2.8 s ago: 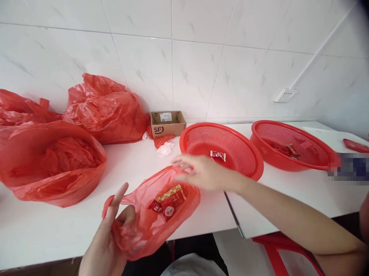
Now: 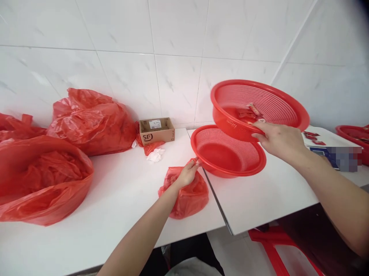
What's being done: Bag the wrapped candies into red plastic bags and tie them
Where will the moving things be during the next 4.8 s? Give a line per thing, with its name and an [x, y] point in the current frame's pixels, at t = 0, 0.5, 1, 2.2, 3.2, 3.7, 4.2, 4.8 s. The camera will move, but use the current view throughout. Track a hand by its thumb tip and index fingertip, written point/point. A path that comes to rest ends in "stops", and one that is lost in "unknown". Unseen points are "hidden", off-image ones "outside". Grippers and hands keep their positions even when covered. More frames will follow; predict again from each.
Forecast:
red plastic bag: [186, 195] [169, 199] [135, 221] [120, 212] [122, 212] [140, 231] [141, 209] [141, 233]
red plastic colander basket: [228, 152] [250, 151] stops
red plastic colander basket: [258, 111] [189, 151] [205, 147] stops
handful of red wrapped candies: hidden [169, 187] [126, 210] hidden hidden hidden hidden hidden
handful of red wrapped candies: [251, 112] [189, 147] [204, 145] stops
few red wrapped candies: hidden [200, 157] [210, 155] stops
white-label wrapped candy: hidden [176, 165] [184, 158] stops
left hand: [199, 164]/[203, 162] [132, 183]/[139, 177] [120, 208]/[121, 195] outside/[13, 205] [119, 200]/[132, 201] [125, 199]/[135, 188] [93, 223]/[117, 227] [128, 203]/[138, 205]
right hand: [254, 135]/[251, 128] [208, 170]/[194, 167] [161, 183]/[154, 182] [165, 142]/[160, 144] [127, 172]/[117, 174] [144, 185]/[146, 193] [163, 167]/[168, 178] [134, 187]/[139, 191]

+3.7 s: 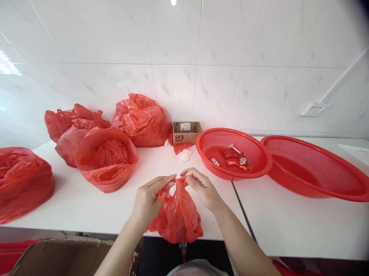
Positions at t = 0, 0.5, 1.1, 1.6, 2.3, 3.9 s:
red plastic bag: [178, 215] [178, 198] [179, 217] [175, 202] [166, 219] outside
left hand: [169, 185]/[176, 178] [150, 196]/[163, 205] [172, 189]/[177, 193] [177, 199]/[180, 197] [163, 193]/[167, 191] outside
right hand: [187, 177]/[185, 184] [201, 165]/[203, 176] [178, 176]/[180, 181] [186, 192]/[179, 182] [170, 193]/[168, 197] [166, 224]/[166, 227]

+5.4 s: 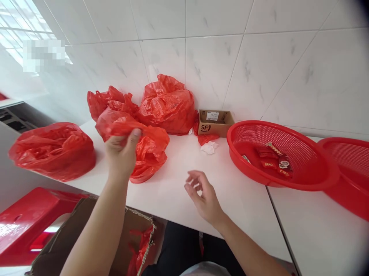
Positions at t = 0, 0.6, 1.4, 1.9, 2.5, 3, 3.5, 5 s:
red plastic bag: [141, 136] [216, 176] [203, 188] [213, 204] [221, 214] [223, 187] [224, 190] [227, 194]
handful of red wrapped candies: [271, 152] [271, 152] [271, 152] [271, 152] [262, 150] [270, 138] [226, 190] [223, 192]
left hand: [141, 132]/[143, 134] [185, 170]/[188, 169] [209, 194]/[205, 193] [192, 194]/[187, 193] [203, 188]/[202, 183] [208, 189]/[198, 173] [212, 191]/[202, 176] [201, 194]/[194, 177]
right hand: [186, 185]/[188, 175] [228, 167]/[223, 166] [224, 194]/[217, 190] [254, 175]/[243, 163] [261, 156]/[259, 148] [267, 146]/[260, 138] [236, 197]/[219, 183] [271, 183]/[267, 175]

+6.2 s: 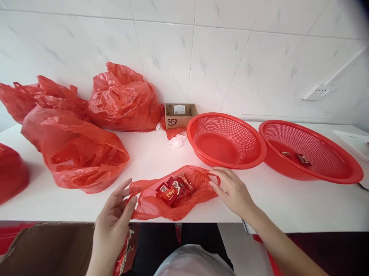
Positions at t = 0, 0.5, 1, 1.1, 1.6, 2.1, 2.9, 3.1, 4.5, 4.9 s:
red plastic bag: [172, 193] [167, 182] [181, 167] [161, 176] [169, 202] [158, 181] [133, 188] [128, 188] [150, 196] [158, 192]
left hand: [140, 196]/[131, 179] [80, 146]/[87, 157] [92, 144]/[88, 146] [68, 120]/[82, 128] [179, 148]/[178, 156] [162, 144]/[161, 162] [113, 153]/[112, 171] [107, 156]/[105, 176] [137, 184]/[156, 188] [142, 179]/[153, 167]
right hand: [211, 182]/[207, 172] [240, 133]/[238, 131] [259, 107]/[265, 102] [245, 112]/[249, 107] [151, 138]/[149, 131] [189, 149]/[189, 149] [171, 173]/[169, 175] [162, 176]/[160, 175] [160, 166]/[150, 156] [170, 167]/[170, 176]

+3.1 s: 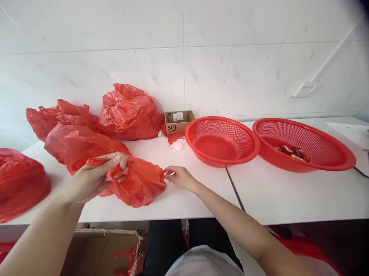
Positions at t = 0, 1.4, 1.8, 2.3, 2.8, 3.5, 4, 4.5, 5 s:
red plastic bag: [138, 181] [156, 187] [162, 185] [167, 194] [173, 189] [179, 194] [179, 195] [186, 192] [181, 185]
left hand: [122, 156]/[121, 171] [145, 180]/[161, 181] [149, 175]/[158, 164] [152, 175]/[163, 172] [168, 175]/[173, 168] [176, 179]/[180, 177] [182, 179]/[182, 188] [185, 176]/[187, 182] [173, 166]/[176, 167]
right hand: [166, 175]/[164, 175] [163, 163]/[154, 156] [172, 163]/[172, 172] [167, 160]/[168, 167] [173, 182]/[174, 181] [187, 173]/[184, 172] [187, 177]/[183, 178] [182, 162]/[176, 161] [185, 156]/[179, 158]

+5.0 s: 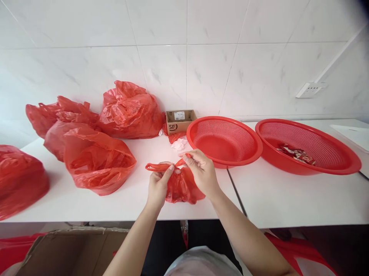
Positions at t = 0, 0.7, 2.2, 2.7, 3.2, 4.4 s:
red plastic bag: [182, 186] [177, 189] [166, 199] [123, 255] outside outside
left hand: [174, 166]/[176, 167] [173, 180]/[170, 176] [156, 185]/[158, 184] unknown
right hand: [186, 156]/[180, 158] [180, 178]/[176, 172] [182, 186]/[177, 193] [161, 211]/[156, 213] [174, 210]/[169, 212] [172, 211]/[168, 214]

